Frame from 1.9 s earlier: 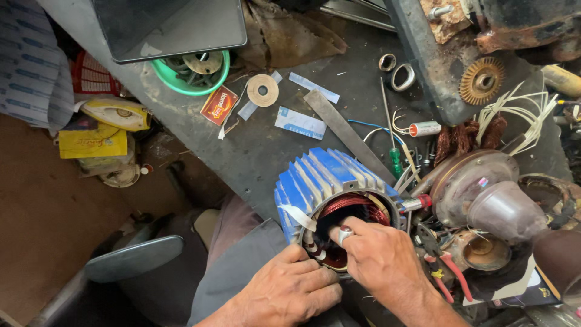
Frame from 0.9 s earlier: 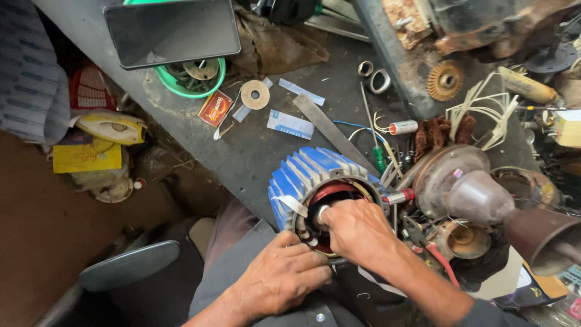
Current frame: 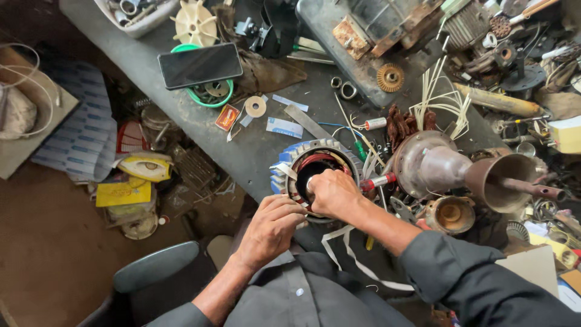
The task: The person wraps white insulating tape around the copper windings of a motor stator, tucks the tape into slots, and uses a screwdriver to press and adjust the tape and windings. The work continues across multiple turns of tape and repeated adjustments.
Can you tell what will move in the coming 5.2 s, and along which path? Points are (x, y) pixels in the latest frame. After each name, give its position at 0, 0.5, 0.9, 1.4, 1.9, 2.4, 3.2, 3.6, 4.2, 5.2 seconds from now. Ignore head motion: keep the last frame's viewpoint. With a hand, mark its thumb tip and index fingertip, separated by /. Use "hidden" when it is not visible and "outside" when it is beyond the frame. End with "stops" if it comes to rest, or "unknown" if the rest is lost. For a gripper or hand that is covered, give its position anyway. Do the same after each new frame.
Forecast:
long white insulating tape strip: (350, 252) (364, 248) (357, 251) (362, 243) (371, 238) (366, 238) (364, 236) (363, 232) (362, 242) (350, 235)
right hand: (317, 197)/(316, 195) (317, 197)/(306, 195) (315, 199)/(305, 197) (313, 201)/(304, 198) (316, 196)/(305, 194) (316, 197)/(305, 194) (319, 194)/(307, 193) (318, 191)/(310, 188) (306, 206)/(308, 193) (316, 194)/(305, 192)

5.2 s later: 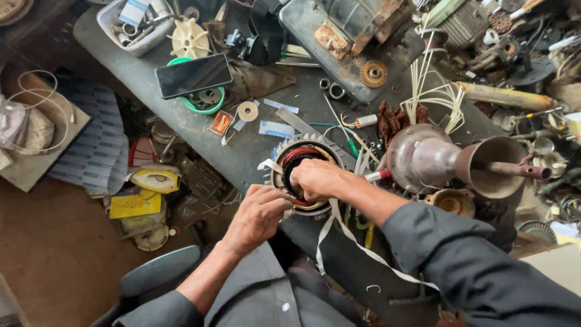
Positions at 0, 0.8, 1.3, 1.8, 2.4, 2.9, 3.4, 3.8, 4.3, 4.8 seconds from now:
long white insulating tape strip: (340, 223) (366, 191) (336, 188) (330, 177) (324, 176) (325, 180) (324, 178) (324, 174) stops
green-handled screwdriver: (350, 141) (350, 141) (350, 141) (350, 141) (350, 141) (350, 141) (345, 132) (397, 179) (334, 198) (324, 201)
slim yellow utility knife: (369, 236) (369, 236) (368, 229) (367, 225) (353, 228) (346, 183) hidden hidden hidden hidden
left hand: (286, 213)/(293, 209) (291, 194)/(295, 193) (279, 195)/(293, 194) (294, 189)/(294, 184) (295, 191)/(297, 185) (294, 193)/(293, 188) (294, 198)/(293, 194) (291, 194)/(296, 189) stops
right hand: (311, 189)/(301, 187) (382, 205)/(382, 190) (346, 195)/(347, 180) (361, 237)/(376, 234) (360, 242)/(365, 232) (355, 191)/(361, 182) (349, 145)/(356, 137) (410, 177)/(415, 166) (356, 205)/(374, 188) (345, 218)/(357, 203)

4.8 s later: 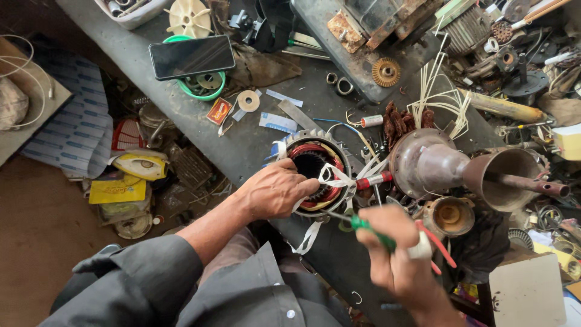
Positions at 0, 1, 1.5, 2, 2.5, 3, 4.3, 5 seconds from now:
long white insulating tape strip: (337, 179) (336, 179) (332, 181) (330, 184) (332, 182) (334, 182) (334, 187) (327, 187)
green-handled screwdriver: (358, 223) (356, 227) (355, 219) (372, 201) (389, 186) (351, 210) (368, 212) (361, 222)
left hand: (300, 197)/(304, 192) (299, 194)/(301, 191) (301, 198)/(308, 192) (298, 197)/(308, 192) (302, 200)/(304, 195) (301, 197)/(303, 194) (310, 187)/(311, 183) (307, 195)/(309, 190)
right hand: (363, 234)/(380, 220) (361, 226)/(374, 217) (361, 236)/(380, 226) (379, 197)/(394, 187) (402, 171)/(415, 162) (367, 230)/(375, 224) (378, 214)/(392, 200) (371, 228)/(388, 219)

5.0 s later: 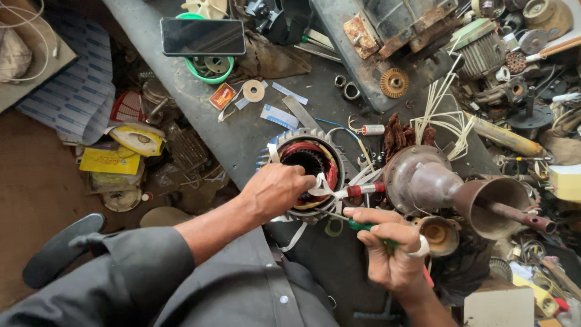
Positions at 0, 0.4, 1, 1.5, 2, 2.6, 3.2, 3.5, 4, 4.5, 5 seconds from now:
blue finned motor stator with copper windings: (303, 172) (303, 171) (306, 171) (304, 169) (300, 168) (292, 166) (293, 162) (289, 163) (293, 163) (297, 163) (296, 168)
long white insulating tape strip: (323, 188) (322, 188) (329, 189) (330, 186) (329, 187) (317, 192) (296, 213) (282, 198) (283, 212) (279, 206) (329, 250)
green-handled screwdriver: (353, 223) (373, 204) (381, 187) (363, 166) (353, 193) (343, 226) stops
left hand: (301, 193)/(305, 188) (302, 194)/(305, 186) (301, 194)/(306, 186) (303, 196)/(308, 183) (298, 195)/(301, 179) (285, 191)/(290, 181) (283, 184)/(288, 180) (282, 188)/(287, 181) (285, 182)/(297, 175) (290, 170)/(302, 172) (292, 171)/(301, 169)
right hand: (361, 233)/(380, 226) (387, 203)/(404, 196) (395, 167)/(418, 155) (362, 163)/(372, 153) (354, 210)/(359, 201) (304, 225)/(318, 220) (278, 255)/(287, 247) (293, 233)/(305, 224) (303, 237)/(302, 231) (278, 247)/(290, 233) (340, 246)/(332, 267)

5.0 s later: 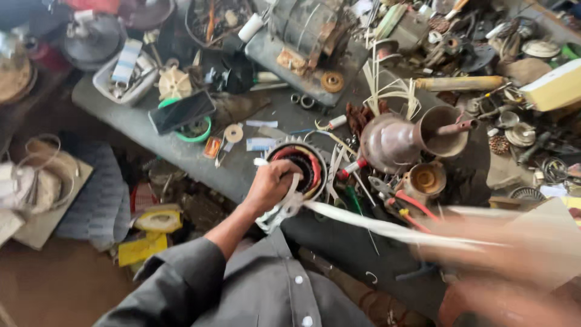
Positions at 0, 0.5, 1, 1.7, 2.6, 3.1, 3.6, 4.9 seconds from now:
blue finned motor stator with copper windings: (295, 172) (301, 176) (295, 173) (293, 164) (287, 163) (289, 160) (290, 162) (294, 165)
long white insulating tape strip: (340, 215) (342, 208) (325, 192) (297, 176) (280, 160) (279, 162) (283, 169) (316, 213)
left hand: (293, 175)/(299, 171) (302, 178)/(296, 180) (317, 184)/(309, 184) (282, 191)/(291, 173) (277, 186)/(283, 187) (281, 206)/(283, 190) (286, 211)/(288, 184) (292, 224)/(292, 183)
right hand: (341, 203)/(343, 220) (367, 188)/(370, 185) (303, 208)/(309, 194) (295, 185)/(296, 190) (292, 180)/(298, 176) (296, 177)/(299, 170) (301, 197)/(301, 191) (329, 211)/(327, 216)

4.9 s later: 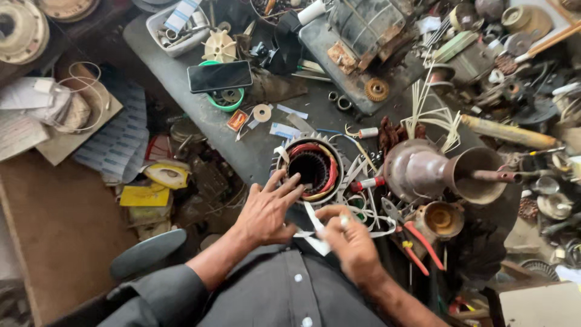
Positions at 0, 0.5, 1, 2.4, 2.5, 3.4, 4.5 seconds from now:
blue finned motor stator with copper windings: (308, 170) (299, 179) (305, 170) (305, 171) (303, 170) (300, 159) (300, 159)
long white insulating tape strip: (315, 227) (322, 259) (321, 238) (314, 229) (312, 224) (287, 216) (299, 213)
left hand: (287, 229)/(300, 188) (291, 213)/(296, 196) (313, 182)/(306, 150) (297, 216)/(298, 192) (295, 216)/(296, 191) (293, 197)/(288, 192) (288, 208)/(297, 196)
right hand: (329, 229)/(325, 233) (324, 245)/(325, 246) (333, 245)/(336, 242) (319, 234)/(318, 244) (314, 231)/(315, 241) (285, 238)/(284, 230) (295, 209)/(298, 199)

